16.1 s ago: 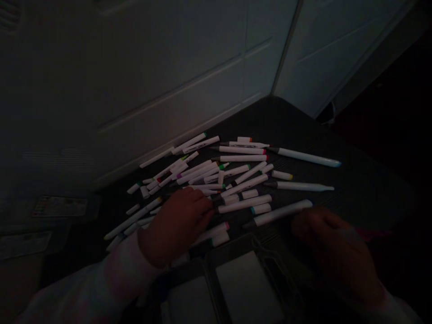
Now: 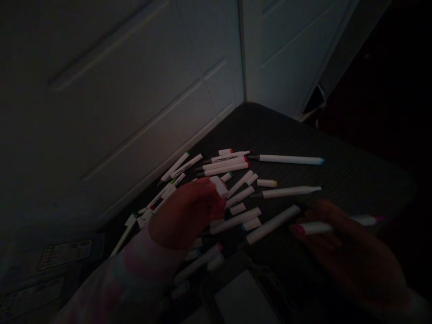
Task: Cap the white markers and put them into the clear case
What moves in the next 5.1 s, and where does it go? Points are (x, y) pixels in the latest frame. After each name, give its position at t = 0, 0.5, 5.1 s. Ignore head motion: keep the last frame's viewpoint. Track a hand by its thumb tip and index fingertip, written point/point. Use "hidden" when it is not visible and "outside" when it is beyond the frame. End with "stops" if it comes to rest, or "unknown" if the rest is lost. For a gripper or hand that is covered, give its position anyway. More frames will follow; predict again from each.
white marker cap: (219, 186) (230, 209) outside
left hand: (220, 186)/(221, 195) (236, 213)/(237, 216) outside

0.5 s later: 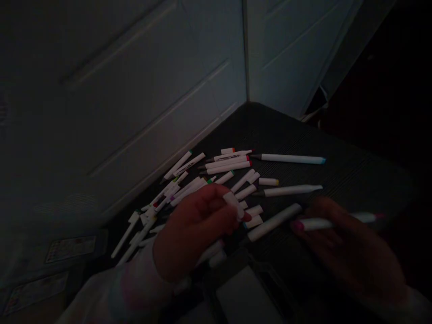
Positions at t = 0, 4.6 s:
white marker cap: (233, 204) outside
left hand: (239, 208)/(240, 212) outside

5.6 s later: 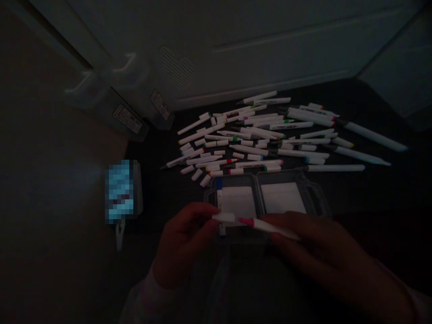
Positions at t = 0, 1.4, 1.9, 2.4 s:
white marker with pink ends: (275, 229) (263, 233) (261, 221) (270, 207)
white marker cap: (223, 217) (225, 206) (227, 205) (225, 199)
left hand: (216, 219)/(218, 214) (234, 206)/(221, 201) (235, 203)/(222, 204) (228, 191)/(224, 195)
right hand: (274, 238)/(254, 225) (264, 241)/(248, 218) (268, 225)/(261, 219) (318, 183)/(279, 198)

